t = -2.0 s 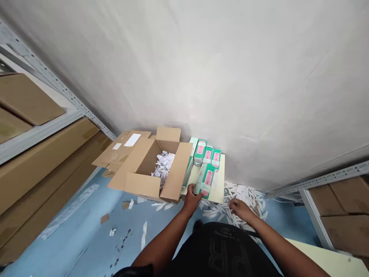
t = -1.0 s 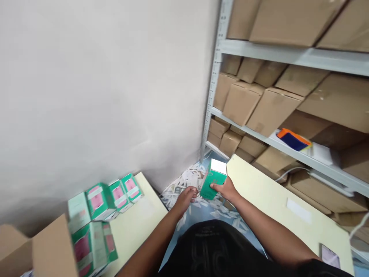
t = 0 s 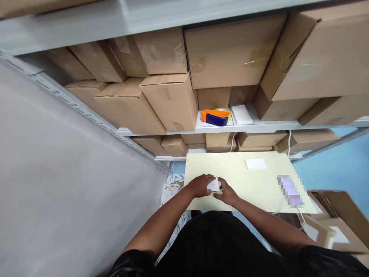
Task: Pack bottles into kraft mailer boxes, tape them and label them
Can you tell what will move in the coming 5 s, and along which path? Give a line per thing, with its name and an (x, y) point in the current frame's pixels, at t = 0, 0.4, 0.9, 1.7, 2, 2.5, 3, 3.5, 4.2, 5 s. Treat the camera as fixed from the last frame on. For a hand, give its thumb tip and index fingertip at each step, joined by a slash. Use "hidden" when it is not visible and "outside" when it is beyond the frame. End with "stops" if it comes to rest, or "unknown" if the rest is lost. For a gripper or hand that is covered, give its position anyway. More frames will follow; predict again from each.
green product box with white top: (214, 186) (216, 187) (219, 186) (212, 184) (214, 186) (217, 182) (215, 178) (212, 180) (210, 171) (210, 171)
white bottle with silver lid: hidden hidden hidden hidden (216, 187) (216, 184) (215, 182) (200, 173) (222, 175) (227, 168)
left hand: (210, 193)/(216, 178) (210, 192)/(217, 184) (216, 187)/(219, 179) (205, 180)/(210, 176) (205, 187)/(212, 179) (216, 188)/(215, 181) (219, 188)/(214, 178) (194, 175)/(193, 166) (205, 177)/(216, 173) (214, 175)/(229, 177)

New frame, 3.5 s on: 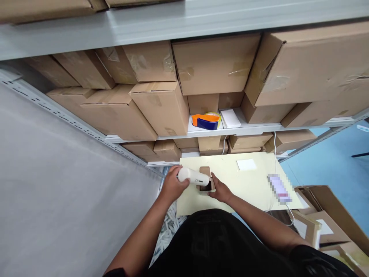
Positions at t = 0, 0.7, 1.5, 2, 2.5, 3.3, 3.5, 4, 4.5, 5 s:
green product box with white top: (206, 183) (204, 175) (204, 175) (204, 175) (204, 175) (204, 175) (204, 175) (204, 175) (207, 184) (207, 185)
white bottle with silver lid: (194, 177) (215, 179) (222, 171) (202, 181) (196, 186) (222, 187) (225, 187) (214, 195) (223, 175) (208, 181)
left hand: (187, 179)/(186, 170) (198, 180)/(208, 176) (206, 178)/(221, 180) (192, 182)/(211, 188) (188, 186)/(206, 191) (210, 193)/(222, 189) (213, 194)/(220, 184) (201, 189)/(220, 191) (201, 181)/(201, 181) (201, 184)/(201, 188)
right hand: (209, 194)/(211, 172) (209, 188)/(209, 174) (229, 158)/(219, 153) (208, 169)/(208, 159) (205, 173)/(206, 166) (231, 167)/(224, 159) (229, 166)/(226, 159) (239, 168)/(220, 162) (225, 165)/(230, 155) (209, 176)/(215, 162)

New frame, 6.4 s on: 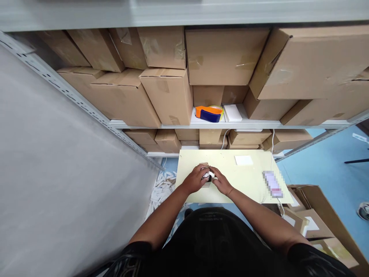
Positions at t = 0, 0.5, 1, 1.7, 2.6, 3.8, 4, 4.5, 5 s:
left hand: (207, 180)/(210, 171) (206, 182)/(209, 173) (204, 182)/(208, 174) (201, 183)/(203, 174) (198, 185)/(200, 181) (202, 190)/(203, 187) (202, 190)/(204, 188) (200, 189)/(203, 187) (202, 192)/(200, 183)
right hand: (212, 179)/(208, 168) (213, 178)/(209, 171) (212, 179)/(209, 178) (214, 183)/(214, 175) (211, 188)/(211, 178) (210, 189)/(207, 185) (211, 188)/(207, 188) (211, 189)/(210, 185) (210, 193)/(209, 182)

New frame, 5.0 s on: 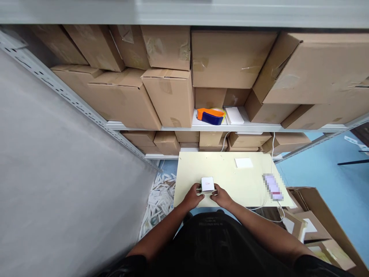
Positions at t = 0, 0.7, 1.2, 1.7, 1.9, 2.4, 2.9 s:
green product box with white top: (208, 187) (194, 165) (192, 159) stops
orange and blue tape dispenser: (210, 116) (210, 116) (210, 116) (210, 116) (210, 116) (213, 116) (215, 127)
left hand: (204, 197)/(201, 187) (194, 174)/(192, 164) (191, 169)/(186, 161) (199, 196)/(196, 195) (212, 198)/(209, 195) (219, 196)/(219, 194) (190, 216)/(190, 213)
right hand: (211, 197)/(210, 186) (196, 177)/(197, 165) (197, 172)/(199, 162) (225, 192)/(223, 186) (236, 194)/(233, 189) (220, 133)/(221, 120) (221, 135)/(222, 125)

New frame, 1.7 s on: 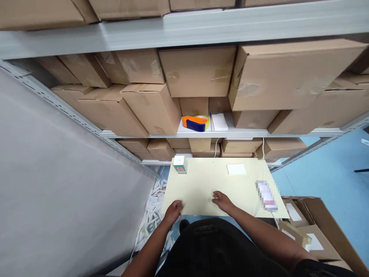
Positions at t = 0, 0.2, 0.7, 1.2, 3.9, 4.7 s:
orange and blue tape dispenser: (195, 123) (195, 123) (195, 123) (198, 134) (233, 205) (233, 205)
left hand: (185, 204)/(183, 203) (196, 206)/(194, 204) (200, 205)/(201, 202) (173, 224)/(174, 222) unknown
right hand: (213, 200)/(212, 194) (224, 203)/(222, 197) (201, 140)/(202, 128) (202, 143)/(202, 132) outside outside

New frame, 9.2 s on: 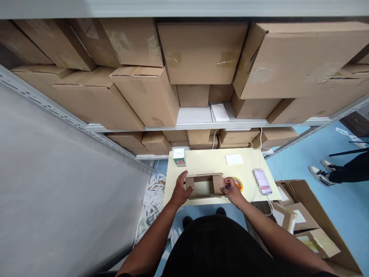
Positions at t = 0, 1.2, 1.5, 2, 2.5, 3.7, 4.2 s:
orange and blue tape dispenser: (236, 184) (236, 184) (236, 184) (232, 183) (202, 185) (203, 185) (205, 188)
kraft mailer box with white labels: (205, 186) (198, 188) (198, 189) (199, 191) (194, 199) (201, 202) hidden
left hand: (194, 186)/(188, 172) (185, 187)/(185, 179) (184, 188)/(185, 180) (187, 190)/(192, 182) (184, 182)/(190, 182) (177, 186)/(178, 189) unknown
right hand: (221, 187)/(224, 183) (212, 192)/(214, 183) (217, 192)/(218, 187) (236, 190)/(236, 188) (203, 184)/(209, 190) (200, 184)/(210, 188) (201, 187)/(211, 190)

